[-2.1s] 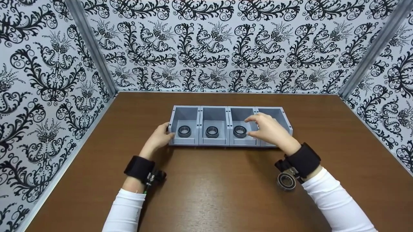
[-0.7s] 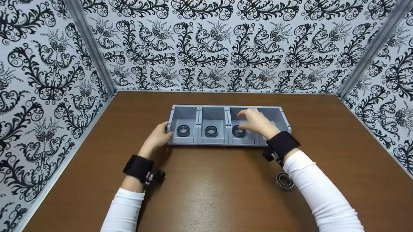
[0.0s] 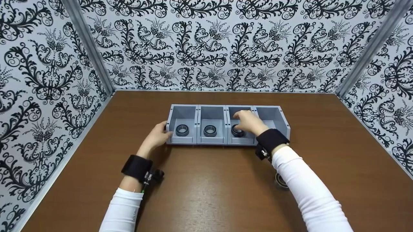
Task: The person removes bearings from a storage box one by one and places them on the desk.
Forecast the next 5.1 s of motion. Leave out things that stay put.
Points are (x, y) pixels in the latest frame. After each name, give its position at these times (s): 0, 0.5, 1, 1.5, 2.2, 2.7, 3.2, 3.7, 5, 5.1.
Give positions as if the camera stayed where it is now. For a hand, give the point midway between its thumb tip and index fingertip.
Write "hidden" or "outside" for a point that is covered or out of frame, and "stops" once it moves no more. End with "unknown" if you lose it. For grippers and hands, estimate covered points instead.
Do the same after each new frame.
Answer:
right hand: (236, 124) (236, 126) (235, 129) (235, 132) (235, 132) (235, 133) (235, 133) (237, 132) (236, 127) (236, 126)

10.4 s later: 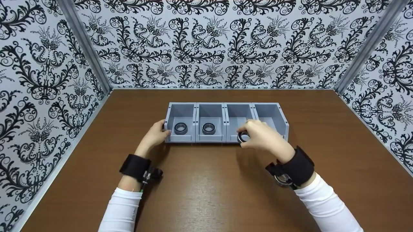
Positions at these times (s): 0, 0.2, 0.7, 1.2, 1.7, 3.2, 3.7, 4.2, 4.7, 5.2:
metal ball bearing with black seal: (244, 137) (244, 139) (245, 143) (247, 148) (248, 154) (247, 169) (246, 172) (245, 174) stops
right hand: (241, 140) (241, 142) (243, 146) (245, 151) (247, 159) (247, 174) (247, 178) stops

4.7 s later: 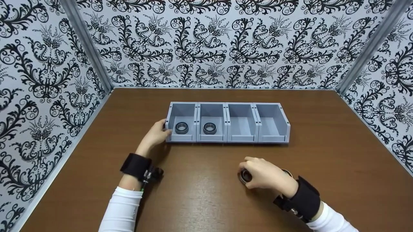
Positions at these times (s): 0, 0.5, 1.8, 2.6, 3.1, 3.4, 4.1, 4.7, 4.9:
right hand: (246, 180) (247, 180) (245, 181) (242, 179) (248, 169) (251, 160) (267, 146) (282, 139) (285, 138)

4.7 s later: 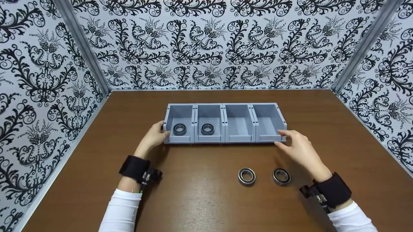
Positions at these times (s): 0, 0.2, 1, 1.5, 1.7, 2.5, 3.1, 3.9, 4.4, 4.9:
right hand: (279, 138) (282, 137) (288, 134) (285, 133) (284, 132) (282, 130) stops

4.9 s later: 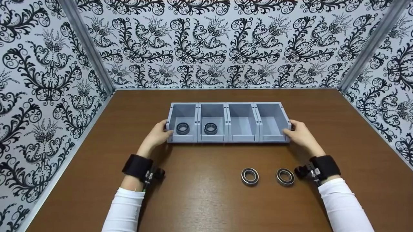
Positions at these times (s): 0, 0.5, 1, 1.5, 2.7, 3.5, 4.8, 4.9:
left hand: (173, 128) (174, 128) (174, 128) (172, 128) (170, 127) (174, 126) (195, 123) (196, 123)

